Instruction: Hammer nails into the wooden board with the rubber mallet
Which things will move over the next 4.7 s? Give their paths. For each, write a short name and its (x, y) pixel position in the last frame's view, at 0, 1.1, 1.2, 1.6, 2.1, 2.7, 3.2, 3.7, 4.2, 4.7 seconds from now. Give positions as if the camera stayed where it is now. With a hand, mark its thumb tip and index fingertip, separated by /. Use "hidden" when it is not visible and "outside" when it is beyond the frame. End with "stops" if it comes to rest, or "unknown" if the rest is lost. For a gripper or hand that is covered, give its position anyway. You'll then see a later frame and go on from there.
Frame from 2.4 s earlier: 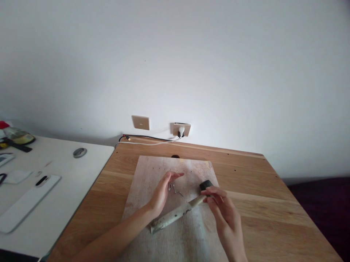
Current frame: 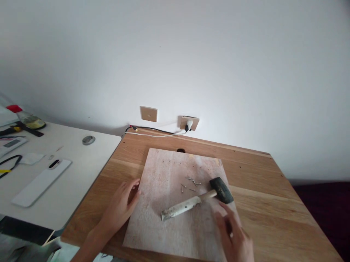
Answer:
rubber mallet: (200, 199) (231, 208) (231, 208) (234, 204) (230, 206) (226, 193) (227, 194) (231, 197) (227, 195) (221, 194)
left hand: (139, 190)/(140, 181) (199, 190)/(202, 188) (200, 190)/(203, 190) (209, 176)/(213, 174) (207, 167)/(209, 168) (208, 169)/(213, 163) (200, 182)/(202, 180) (202, 165)/(205, 166) (199, 165)/(203, 167) (199, 166)/(204, 166)
right hand: (218, 213)/(218, 202) (228, 219)/(233, 207) (231, 218)/(234, 207) (234, 213)/(234, 204) (229, 210)/(222, 206) (224, 191)/(218, 190) (223, 192)/(220, 198) (228, 196)/(226, 201) (227, 196)/(221, 199) (219, 194)/(214, 194)

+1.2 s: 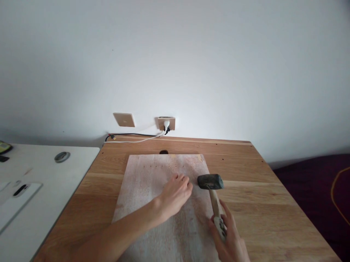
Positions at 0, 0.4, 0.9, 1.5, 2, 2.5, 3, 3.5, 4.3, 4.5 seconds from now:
rubber mallet: (215, 205) (219, 200) (215, 201) (207, 190) (207, 191) (212, 193) (208, 192) (202, 192) (195, 190) (198, 191)
small metal nail: hidden (192, 171) (192, 165) (192, 164) (191, 165) (191, 165) (191, 165) hidden hidden hidden
left hand: (183, 192)/(186, 191) (191, 176)/(194, 173) (189, 166)/(192, 167) (191, 168)/(195, 161) (183, 183)/(184, 181) (183, 165)/(187, 165) (181, 165)/(185, 167) (181, 166)/(186, 165) (170, 178)/(174, 181) (173, 168)/(178, 168)
right hand: (212, 216)/(218, 203) (216, 210)/(218, 199) (209, 208)/(207, 203) (201, 189)/(201, 188) (201, 191)/(201, 196) (205, 194)/(207, 199) (204, 195)/(203, 197) (197, 194)/(197, 193) (190, 191)/(191, 193) (192, 192)/(193, 192)

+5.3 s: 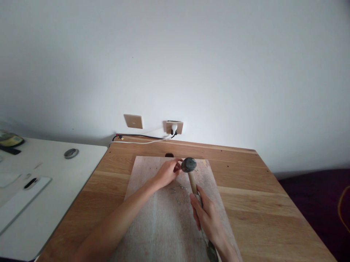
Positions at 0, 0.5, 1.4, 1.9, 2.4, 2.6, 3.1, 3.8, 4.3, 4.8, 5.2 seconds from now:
rubber mallet: (195, 194) (197, 194) (197, 195) (188, 193) (199, 194) (205, 196) (198, 196) (185, 191) (186, 192) stops
small metal nail: hidden hidden hidden hidden hidden (182, 178) (167, 166) stops
left hand: (178, 171)/(184, 164) (178, 183)/(185, 184) (172, 169)/(176, 170) (170, 171)/(175, 164) (185, 192)/(183, 189) (178, 181)/(180, 182) (164, 169)/(167, 172) (167, 169)/(170, 168) (160, 172)/(160, 170) (171, 187)/(176, 188) (160, 168)/(163, 169)
right hand: (190, 193)/(189, 190) (191, 194)/(191, 192) (191, 195)/(192, 197) (182, 193)/(182, 189) (194, 193)/(193, 194) (199, 196)/(200, 204) (194, 198)/(195, 201) (178, 192)/(179, 188) unknown

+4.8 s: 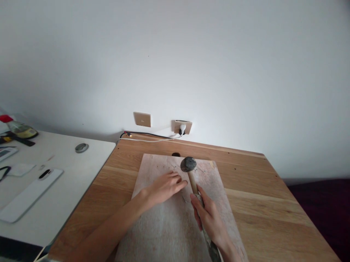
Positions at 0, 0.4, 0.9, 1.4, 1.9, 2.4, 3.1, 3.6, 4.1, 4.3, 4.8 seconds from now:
rubber mallet: (195, 192) (196, 193) (194, 192) (191, 192) (182, 190) (183, 191) (200, 194) (182, 192) (175, 189) (182, 189) (206, 193)
small metal nail: hidden hidden hidden hidden hidden hidden (173, 168) (164, 166) (161, 164) stops
left hand: (179, 185)/(183, 187) (167, 167)/(170, 167) (168, 166)/(171, 167) (168, 168)/(173, 170) (164, 168)/(172, 159) (164, 170)/(172, 160) (168, 172)/(172, 172) (162, 167)/(166, 168) (158, 169)/(165, 159) (163, 172)/(165, 169) (188, 203)/(185, 204)
right hand: (190, 194)/(189, 189) (190, 193)/(189, 190) (188, 193)/(187, 189) (186, 192)/(186, 189) (176, 192)/(176, 186) (176, 193)/(176, 187) (195, 194)/(196, 203) (175, 193)/(175, 192) (169, 189)/(169, 184) (176, 189)/(177, 185) (200, 193)/(201, 203)

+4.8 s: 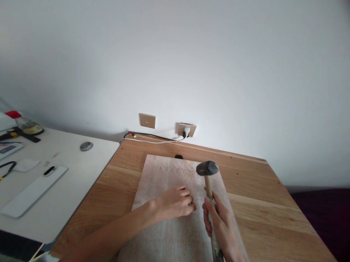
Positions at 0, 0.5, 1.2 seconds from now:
rubber mallet: (210, 196) (191, 195) (175, 189)
left hand: (192, 205)/(188, 207) (160, 167)/(163, 166) (158, 168)/(163, 160)
right hand: (205, 196)/(205, 206) (186, 196)/(184, 195) (169, 189)/(169, 184)

